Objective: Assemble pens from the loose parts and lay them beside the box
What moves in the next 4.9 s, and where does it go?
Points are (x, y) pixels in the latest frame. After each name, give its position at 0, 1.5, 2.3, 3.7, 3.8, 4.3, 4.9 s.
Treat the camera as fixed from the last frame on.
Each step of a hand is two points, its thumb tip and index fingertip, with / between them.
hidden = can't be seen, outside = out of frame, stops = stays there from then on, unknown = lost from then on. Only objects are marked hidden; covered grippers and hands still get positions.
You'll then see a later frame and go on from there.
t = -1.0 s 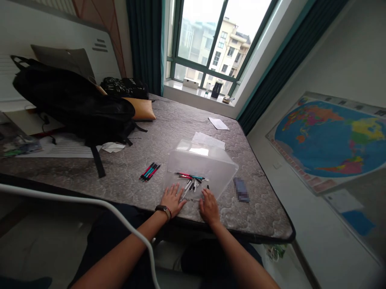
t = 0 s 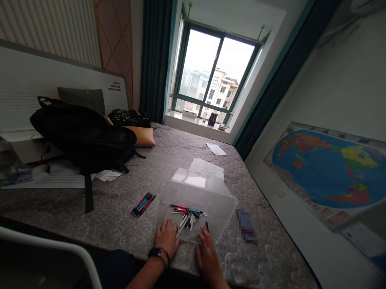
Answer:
red pen barrel: (180, 210) (184, 208) (187, 205) (183, 206) stops
left hand: (177, 237)/(177, 229) (179, 212)/(183, 206) (182, 207)/(183, 204) (197, 218)/(204, 212) (197, 218)/(204, 212) (191, 206)/(193, 202) (185, 221)/(182, 219)
right hand: (199, 245)/(196, 234) (197, 212)/(199, 221) (197, 213)/(197, 218) (194, 219)/(190, 216) (194, 219)/(190, 216) (194, 216)/(195, 207) (203, 212)/(203, 209)

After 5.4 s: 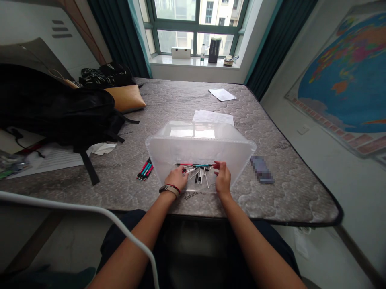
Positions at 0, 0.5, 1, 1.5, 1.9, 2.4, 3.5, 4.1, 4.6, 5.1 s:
red pen barrel: (188, 165) (186, 167) (184, 168) (185, 169) (187, 166) (192, 164) (196, 169) (191, 164) stops
right hand: (224, 163)/(215, 162) (219, 164)/(214, 162) (210, 170)/(209, 168) (211, 168)/(210, 169) (213, 170)/(210, 168) (211, 169)/(209, 166) (207, 166)/(206, 163) (205, 178)/(203, 176) (203, 176)/(204, 174) (206, 172)/(206, 169)

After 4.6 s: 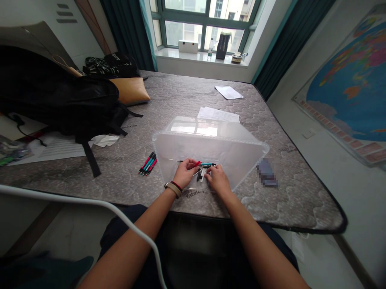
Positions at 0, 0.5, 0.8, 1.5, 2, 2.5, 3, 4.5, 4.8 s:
red pen barrel: (195, 165) (194, 164) (193, 163) (194, 164) (194, 163) (196, 162) (201, 161) (199, 160) (187, 156)
left hand: (201, 168)/(197, 165) (199, 166)/(196, 163) (198, 166)/(196, 162) (199, 166)/(197, 163) (200, 166)/(197, 164) (202, 166)/(199, 163) (204, 166)/(204, 162) (203, 165)/(201, 162) (192, 158)/(191, 158)
right hand: (206, 175)/(207, 172) (210, 171)/(210, 168) (211, 171)/(211, 164) (209, 167)/(209, 167) (207, 169)/(208, 169) (212, 163)/(212, 165) (205, 163)/(205, 164) (217, 159)/(215, 152) (223, 157)/(219, 155)

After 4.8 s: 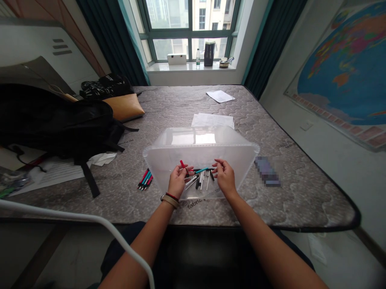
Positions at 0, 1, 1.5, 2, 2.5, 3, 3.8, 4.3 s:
red pen barrel: (183, 165) (185, 170) (179, 166) (180, 166) (182, 166) (191, 170) (196, 176) (195, 173)
left hand: (188, 167)/(187, 167) (191, 169)/(188, 168) (186, 167)/(182, 167) (188, 166)/(184, 167) (189, 167)/(185, 168) (196, 174)/(194, 172) (199, 178)/(200, 178) (197, 175)/(200, 172)
right hand: (218, 163)/(215, 160) (213, 168)/(210, 167) (210, 181)/(206, 179) (205, 192)/(202, 190) (202, 192)/(201, 191) (205, 168)/(204, 163) (210, 166)/(210, 164) (204, 170)/(202, 169)

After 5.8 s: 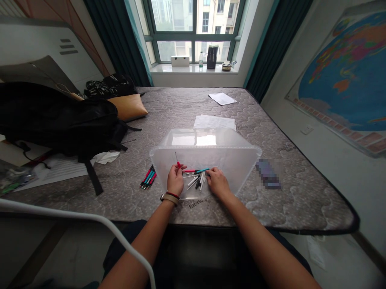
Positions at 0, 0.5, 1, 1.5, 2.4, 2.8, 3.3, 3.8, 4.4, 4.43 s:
red pen barrel: (179, 167) (181, 167) (181, 166) (182, 166) (182, 167) (182, 167) (183, 167) (191, 170) (199, 176) (199, 176)
thin ink refill: (176, 157) (181, 156) (179, 156) (179, 156) (181, 157) (180, 156) (182, 157) (194, 160) (205, 166) (205, 166)
left hand: (182, 167)/(183, 167) (185, 168)/(186, 167) (185, 167)/(186, 167) (186, 168)/(187, 167) (185, 168)/(187, 169) (185, 168)/(187, 169) (186, 168)/(187, 169) (193, 172)/(195, 173) (202, 178)/(204, 180) (202, 178)/(204, 181)
right hand: (208, 177)/(205, 174) (207, 177)/(205, 174) (208, 177)/(205, 175) (209, 175)/(207, 175) (211, 177)/(210, 175) (210, 174)/(211, 172) (211, 175)/(211, 175) (209, 177)/(210, 177) (214, 163)/(213, 160) (214, 163)/(214, 160)

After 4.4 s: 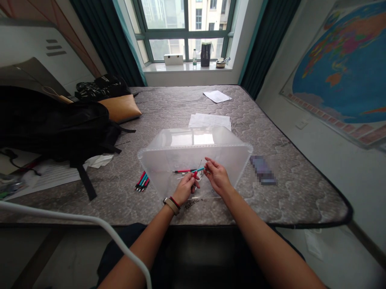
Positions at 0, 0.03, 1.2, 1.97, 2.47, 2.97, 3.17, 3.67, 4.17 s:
red pen barrel: (194, 176) (194, 176) (198, 178) (197, 177) (196, 177) (187, 170) stops
thin ink refill: (200, 165) (200, 165) (204, 169) (202, 169) (199, 169) (189, 161) (189, 162) (192, 164) (194, 165)
black pen grip section: hidden hidden hidden hidden hidden hidden hidden (209, 175) (203, 164)
left hand: (197, 177)/(199, 180) (197, 178)/(199, 180) (199, 180)/(201, 182) (198, 180)/(201, 182) (200, 179)/(200, 183) (191, 172)/(191, 170) (189, 171)/(188, 170) (192, 173)/(189, 173) (191, 174)/(190, 173)
right hand: (208, 162)/(208, 159) (208, 162)/(208, 159) (209, 162)/(210, 162) (208, 164)/(208, 162) (201, 167)/(198, 168) (210, 165)/(210, 165) (210, 176)/(209, 171) (212, 177)/(210, 175) (207, 165)/(207, 163)

